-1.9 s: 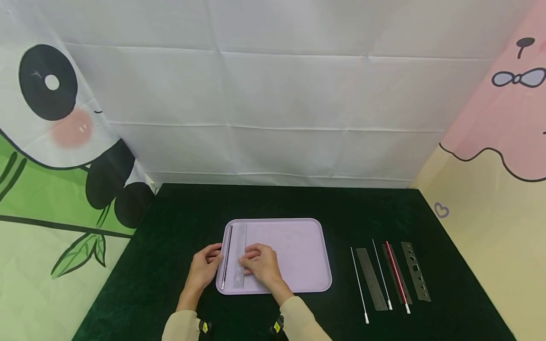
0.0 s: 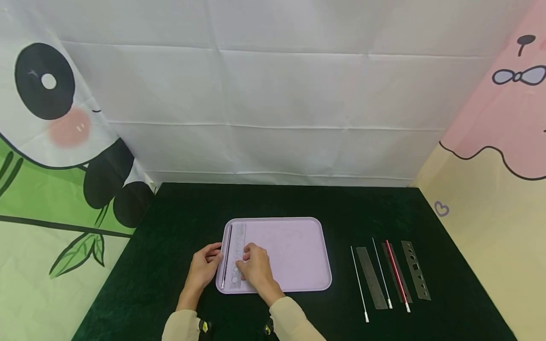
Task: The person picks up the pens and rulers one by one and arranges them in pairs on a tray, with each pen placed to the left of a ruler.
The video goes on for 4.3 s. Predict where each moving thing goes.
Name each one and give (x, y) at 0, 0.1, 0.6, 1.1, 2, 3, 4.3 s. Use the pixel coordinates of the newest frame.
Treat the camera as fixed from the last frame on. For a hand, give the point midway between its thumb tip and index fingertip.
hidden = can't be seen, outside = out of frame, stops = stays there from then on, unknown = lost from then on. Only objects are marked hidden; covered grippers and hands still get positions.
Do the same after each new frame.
right hand: (232, 255) (232, 256) (231, 257) (231, 257) (233, 258) (242, 256) (271, 261)

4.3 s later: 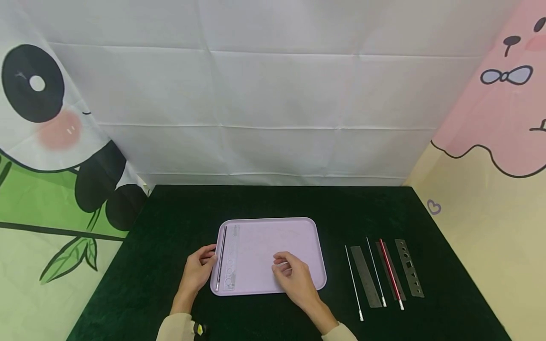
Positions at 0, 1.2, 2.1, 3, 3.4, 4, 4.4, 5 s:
right hand: (266, 261) (288, 266) (310, 270) (334, 273) (343, 276) (345, 283) stops

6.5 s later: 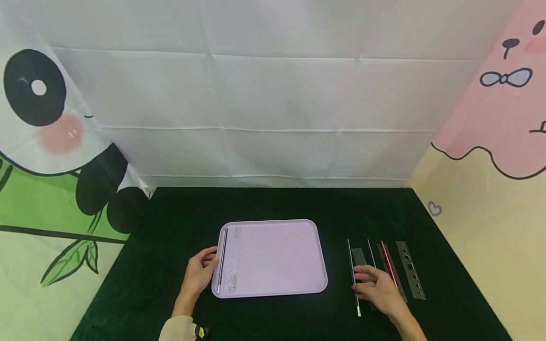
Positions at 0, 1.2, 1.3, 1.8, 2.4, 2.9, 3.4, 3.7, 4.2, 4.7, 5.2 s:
dark pencil with white eraser: (353, 278) (341, 267) (340, 266) (333, 261) (323, 255) (315, 252) (307, 250) (304, 250) (295, 251) (289, 250) (283, 250)
right hand: (346, 277) (333, 266) (331, 264) (325, 259) (315, 254) (306, 250) (300, 249) (296, 249) (288, 249) (281, 249) (275, 248)

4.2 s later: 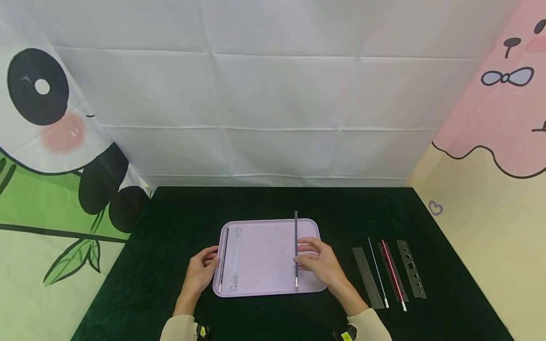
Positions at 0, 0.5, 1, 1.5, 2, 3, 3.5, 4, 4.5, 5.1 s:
dark pencil with white eraser: (296, 250) (289, 249) (283, 249) (278, 250) (273, 251) (265, 253) (260, 254) (258, 256) (255, 257) (251, 258)
right hand: (289, 249) (282, 248) (276, 247) (270, 249) (266, 250) (257, 252) (253, 253) (250, 255) (247, 255) (243, 257)

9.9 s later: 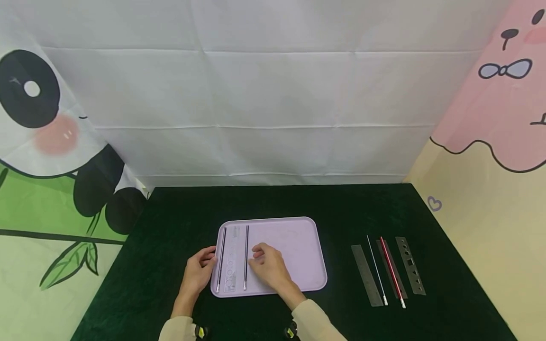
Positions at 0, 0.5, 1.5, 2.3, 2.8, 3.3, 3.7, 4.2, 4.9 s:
right hand: (244, 256) (248, 255) (258, 256) (268, 261) (272, 263) (280, 264) (288, 263) (296, 264) (312, 265)

